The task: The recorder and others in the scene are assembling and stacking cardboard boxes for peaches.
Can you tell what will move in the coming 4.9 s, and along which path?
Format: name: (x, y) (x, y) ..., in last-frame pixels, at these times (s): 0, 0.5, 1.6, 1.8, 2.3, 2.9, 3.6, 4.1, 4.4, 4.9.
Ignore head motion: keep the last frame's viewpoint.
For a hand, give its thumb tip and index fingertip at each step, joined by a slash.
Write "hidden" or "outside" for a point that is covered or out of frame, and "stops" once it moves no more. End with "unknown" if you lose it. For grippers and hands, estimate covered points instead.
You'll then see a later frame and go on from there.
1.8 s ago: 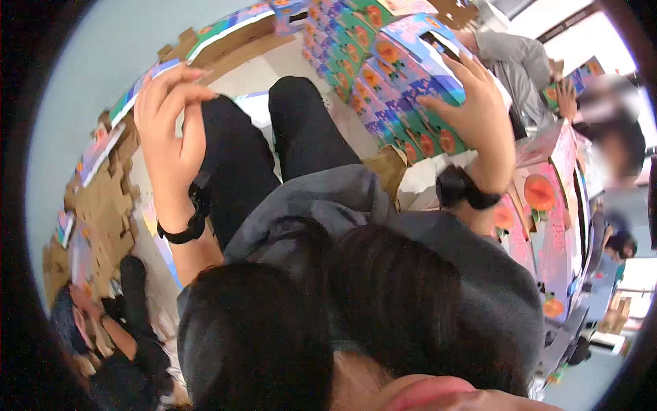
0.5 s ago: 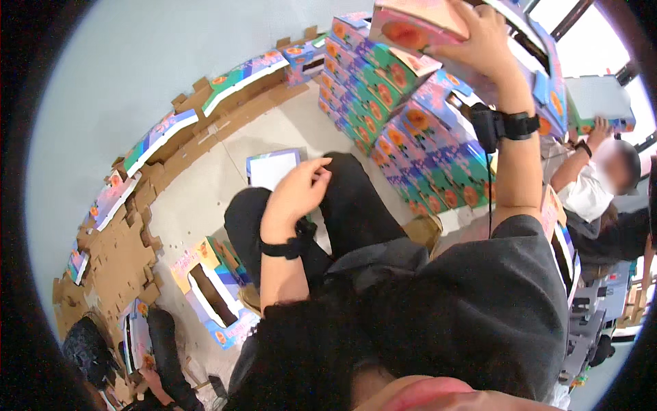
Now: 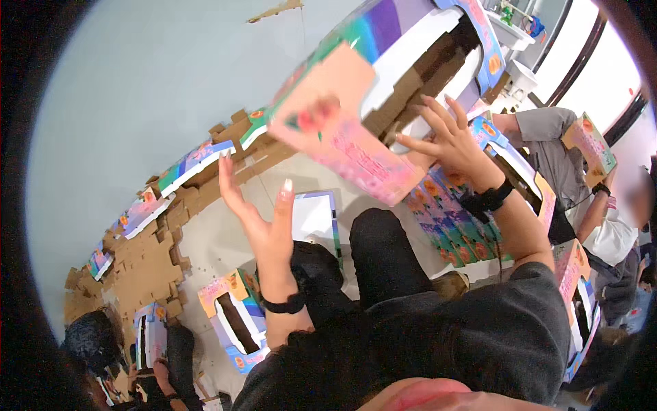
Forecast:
peach box with pink end flap: (390, 92) (420, 103) (427, 41) (433, 47) (429, 75) (444, 123) stops
peach box with orange end flap: (575, 303) (575, 303) (575, 303) (575, 303) (575, 303) (575, 303) (567, 298) (590, 263) (544, 188) (477, 152)
left hand: (285, 183)/(225, 161) (377, 188)/(332, 126) (371, 175)/(343, 148) (372, 176)/(350, 153) (374, 173)/(359, 156) (360, 178)/(354, 161) (373, 195)/(368, 180) (376, 193)/(371, 182) (379, 180)/(382, 158) (416, 222)/(390, 163)
right hand: (427, 136)/(401, 130) (454, 133)/(423, 150) (436, 69)/(435, 27) (442, 77)/(436, 44) (436, 101)/(437, 67) (554, 219)/(567, 195) (564, 276)/(581, 276) (589, 259)/(616, 247) (518, 246)/(533, 207) (468, 239)/(435, 227)

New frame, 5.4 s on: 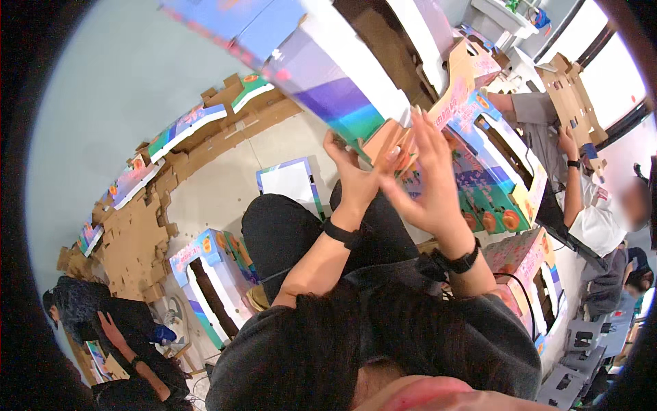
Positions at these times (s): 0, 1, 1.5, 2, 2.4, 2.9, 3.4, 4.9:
peach box with pink end flap: (477, 62) (477, 62) (477, 62) (477, 62) (477, 62) (404, 33) (402, 38) (445, 68)
peach box with orange end flap: (349, 72) (537, 144) (506, 145) (498, 143) (473, 126) stops
left hand: (394, 148)/(341, 122) (406, 175)/(396, 142) (412, 179)/(407, 147) (418, 182)/(413, 152) (431, 187)/(428, 171) (412, 172)/(411, 164) (415, 172)/(412, 164) (439, 114)/(431, 121)
right hand: (391, 177)/(410, 118) (566, 212)/(582, 161) (538, 200)/(547, 156) (533, 191)/(541, 157) (497, 66)/(504, 60) (441, 68)/(449, 38) (432, 63)/(436, 38) (494, 245)/(483, 244)

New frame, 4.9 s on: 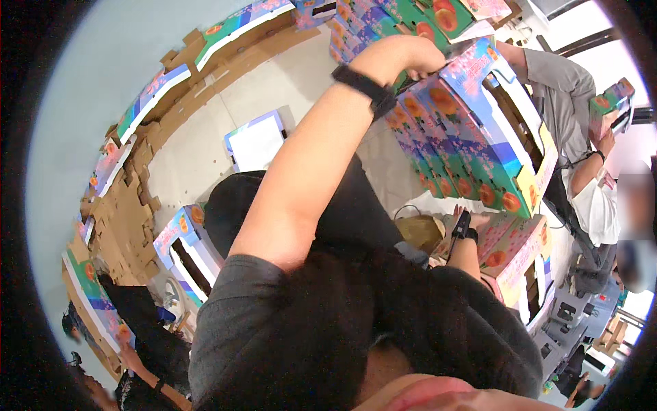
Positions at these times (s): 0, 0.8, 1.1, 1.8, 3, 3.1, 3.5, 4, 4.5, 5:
peach box with orange end flap: (498, 123) (492, 124) (489, 122) (490, 124) (492, 119) (497, 121) (501, 119) (493, 116) (511, 151) (511, 151)
left hand: (437, 68)/(426, 74) (425, 117)/(426, 84) (428, 113)/(421, 84) (422, 100)/(415, 83) (433, 69)/(431, 69) (434, 73)/(430, 71) (440, 77)/(430, 68) (440, 70)/(425, 65) (435, 79)/(411, 56) (406, 66)/(384, 54)
right hand: (489, 211)/(477, 206) (507, 212)/(498, 199) (505, 211)/(495, 199) (501, 210)/(489, 195) (542, 206)/(532, 192) (543, 206)/(532, 192) (542, 203)/(534, 189) (539, 202)/(533, 190) (542, 193)/(551, 186) (541, 177)/(542, 169)

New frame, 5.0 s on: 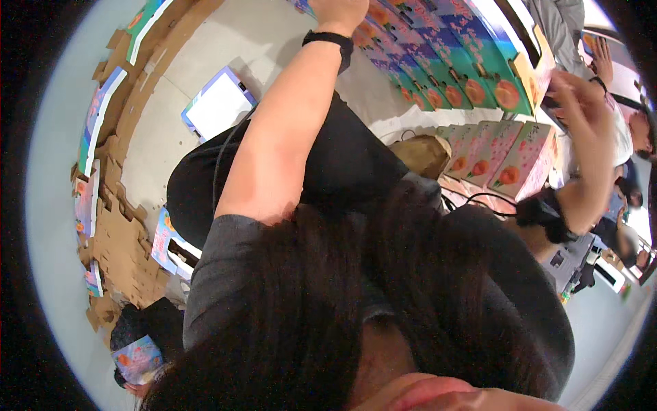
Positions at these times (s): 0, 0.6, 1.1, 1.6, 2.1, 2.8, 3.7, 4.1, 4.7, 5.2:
pair of stacked peach boxes: (524, 170) (524, 170) (524, 170) (534, 192) (554, 213) (531, 39) (511, 38) (551, 84) (542, 51) (516, 30)
left hand: outside outside (523, 161)/(505, 153) (512, 184)/(504, 167) (527, 210)/(509, 165) (547, 164)/(480, 77) outside (524, 40)/(513, 28) (555, 152)/(513, 89) (531, 91)/(486, 56)
right hand: (558, 85)/(555, 77) (589, 259)/(584, 271) (543, 262)/(534, 265) (527, 246)/(517, 240) (542, 253)/(534, 239) (610, 99)/(590, 77) (596, 116)/(566, 78) (609, 154)/(590, 120) (598, 84)/(583, 66) (582, 117)/(570, 98)

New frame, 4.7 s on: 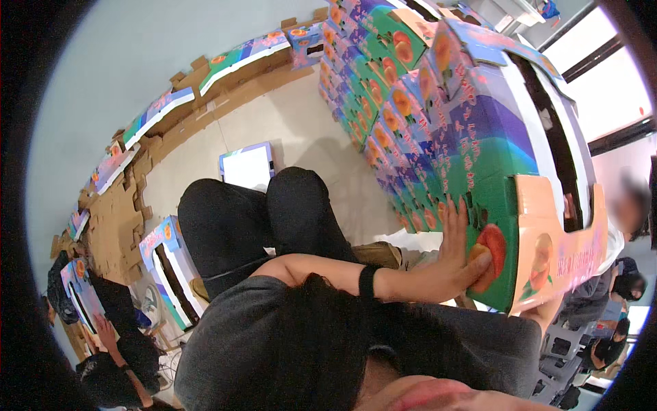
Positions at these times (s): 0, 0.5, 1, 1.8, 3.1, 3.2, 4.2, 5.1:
pair of stacked peach boxes: (513, 170) (491, 153) (487, 151) (501, 140) (479, 129) (482, 130) (461, 135) (461, 135)
peach box with yellow end flap: (454, 292) (454, 292) (454, 292) (454, 292) (454, 292) (454, 292) (454, 292) (496, 319)
left hand: (489, 253)/(458, 202) (469, 200)/(444, 175) (394, 139)/(392, 135) (373, 139)/(382, 141) (371, 140)/(387, 143) (371, 139)/(388, 143) (364, 143)/(385, 156) (353, 141)/(370, 147)
right hand: (578, 190)/(565, 178) (557, 230)/(547, 214) (524, 231)/(515, 214) (537, 225)/(538, 214) (505, 151)/(522, 92) (507, 150)/(523, 92) (469, 342)/(491, 324) (472, 341)/(499, 330)

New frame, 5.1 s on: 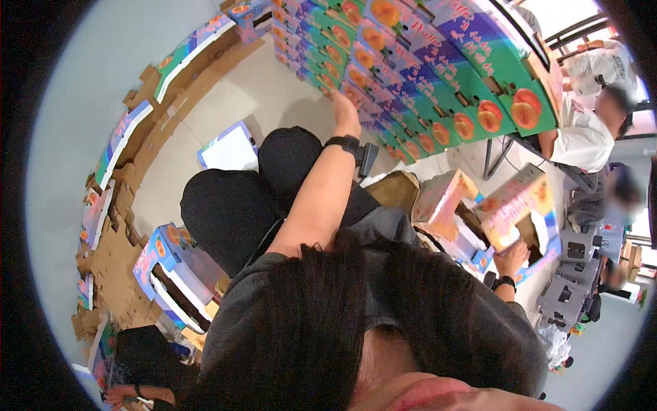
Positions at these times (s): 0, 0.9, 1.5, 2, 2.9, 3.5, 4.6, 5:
peach box with yellow end flap: (521, 221) outside (266, 43) (222, 72) outside outside outside outside
left hand: (333, 87)/(350, 89) (85, 270)/(50, 233) (261, 159)/(161, 98) (231, 120)/(159, 119) (140, 142)/(157, 116) (154, 130)/(172, 108) (162, 118)/(181, 102) (171, 116)/(192, 109)
right hand: (499, 253)/(521, 237) (482, 22)/outside (340, 34)/(296, 66) (261, 187)/(265, 100) outside outside (278, 11)/(299, 2) (278, 5)/outside

